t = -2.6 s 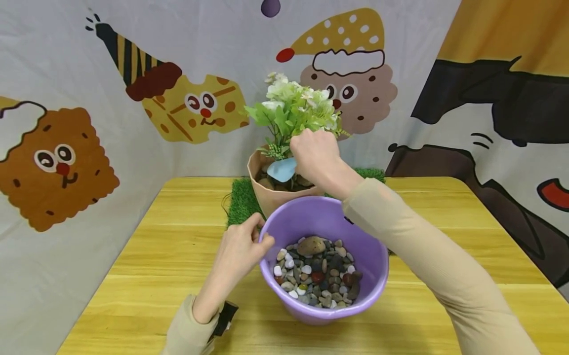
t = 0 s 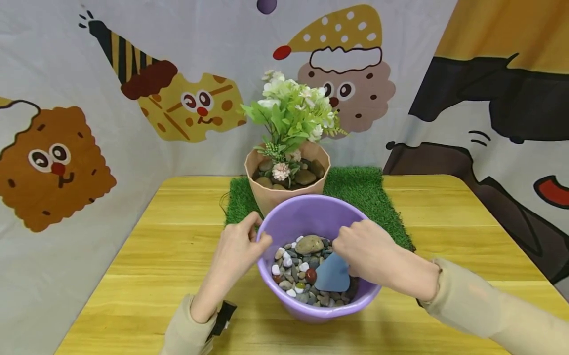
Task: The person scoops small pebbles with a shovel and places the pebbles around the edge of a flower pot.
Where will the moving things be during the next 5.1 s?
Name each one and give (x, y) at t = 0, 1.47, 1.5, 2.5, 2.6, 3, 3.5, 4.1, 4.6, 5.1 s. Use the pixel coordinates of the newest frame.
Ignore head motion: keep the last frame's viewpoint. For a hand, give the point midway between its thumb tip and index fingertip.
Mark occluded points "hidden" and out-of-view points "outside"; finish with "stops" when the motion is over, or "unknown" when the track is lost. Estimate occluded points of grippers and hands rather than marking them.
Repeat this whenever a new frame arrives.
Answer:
small light blue shovel: (333, 273) (312, 270) (312, 270) (306, 270) (306, 269) (305, 261) (310, 252) (315, 235) (319, 215) (323, 188)
scoop of red, gray and white pebbles: hidden (295, 279) (295, 279) (290, 277) (289, 275) (288, 265) (289, 255) (294, 235) (299, 213) (305, 184)
right hand: (352, 266) (340, 265) (340, 264) (332, 263) (332, 262) (335, 254) (340, 246) (348, 231) (350, 213) (350, 189)

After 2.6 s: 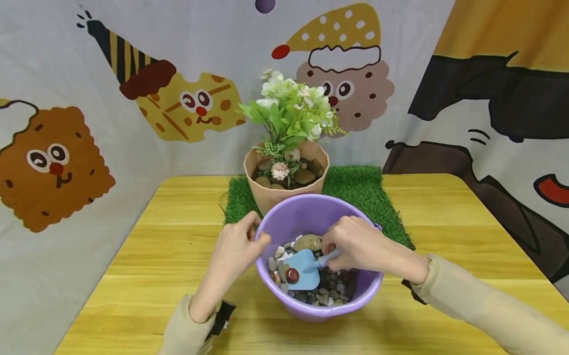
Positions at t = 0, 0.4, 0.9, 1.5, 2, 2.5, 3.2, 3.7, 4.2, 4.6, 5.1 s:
small light blue shovel: (305, 268) (304, 260) (309, 251) (313, 235) (318, 214) (322, 188) (317, 166) (310, 157) (300, 154) stops
scoop of red, gray and white pebbles: (288, 274) (286, 264) (288, 254) (293, 235) (297, 213) (303, 184) (302, 164) (301, 156) (294, 153) hidden hidden
right hand: (331, 261) (334, 253) (338, 246) (346, 231) (348, 212) (349, 188) (340, 166) (332, 151) (316, 147) stops

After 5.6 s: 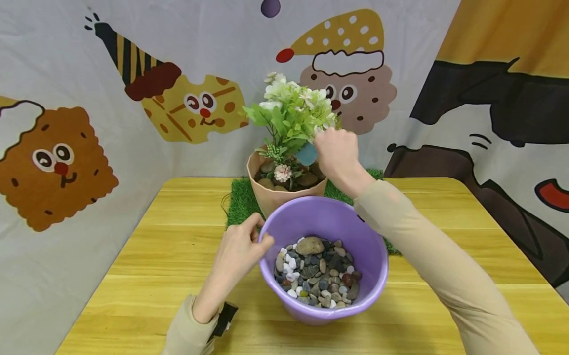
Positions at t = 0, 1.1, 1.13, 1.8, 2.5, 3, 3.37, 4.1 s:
small light blue shovel: (307, 155) (331, 195) (331, 198) (326, 253) (320, 271) stops
right hand: (328, 153) (365, 200) (365, 202) (357, 250) (343, 268) (339, 268) (341, 271) (344, 271)

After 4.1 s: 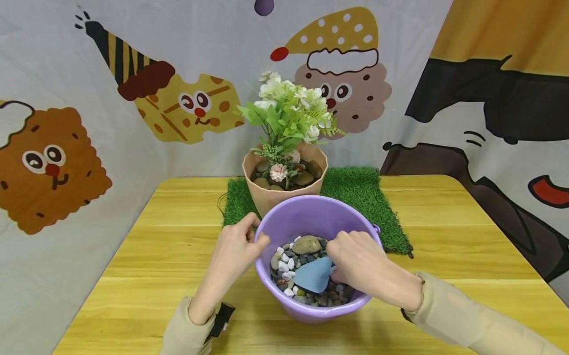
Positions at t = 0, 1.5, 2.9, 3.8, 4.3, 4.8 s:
small light blue shovel: (315, 274) (302, 271) (306, 248) (324, 212) (327, 185) (329, 164)
scoop of white and brown pebbles: hidden (282, 265) (281, 246) (300, 206) (306, 178) (311, 159)
right hand: (341, 270) (326, 269) (339, 247) (358, 213) (356, 189) (356, 170)

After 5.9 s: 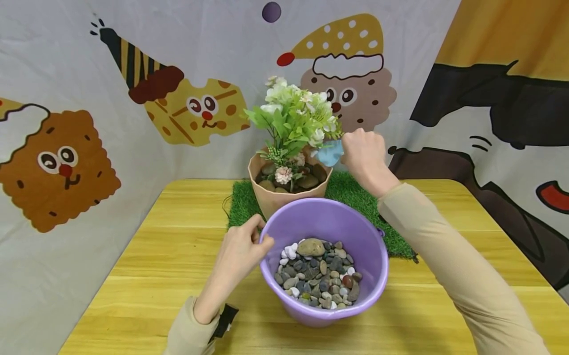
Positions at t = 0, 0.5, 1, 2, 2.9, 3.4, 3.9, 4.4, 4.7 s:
small light blue shovel: (330, 153) (327, 152) (333, 160) (328, 238) (319, 276) (317, 280) (319, 281) (317, 282) (306, 280)
right hand: (351, 157) (348, 157) (359, 167) (362, 236) (341, 264) (343, 270) (349, 268) (342, 276) (335, 276)

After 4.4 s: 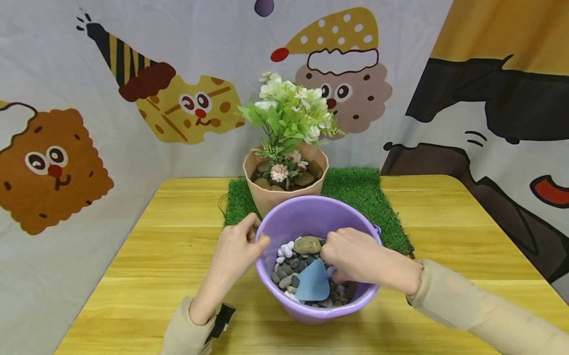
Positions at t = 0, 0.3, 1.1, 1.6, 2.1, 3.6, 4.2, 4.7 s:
small light blue shovel: (314, 281) (302, 279) (300, 265) (305, 253) (316, 230) (318, 168) stops
scoop of tan, white and gray pebbles: (293, 287) (286, 281) (279, 267) (284, 253) (295, 227) (303, 165) hidden hidden
right hand: (338, 275) (331, 274) (331, 256) (340, 245) (350, 224) (347, 164) (345, 163) (354, 163)

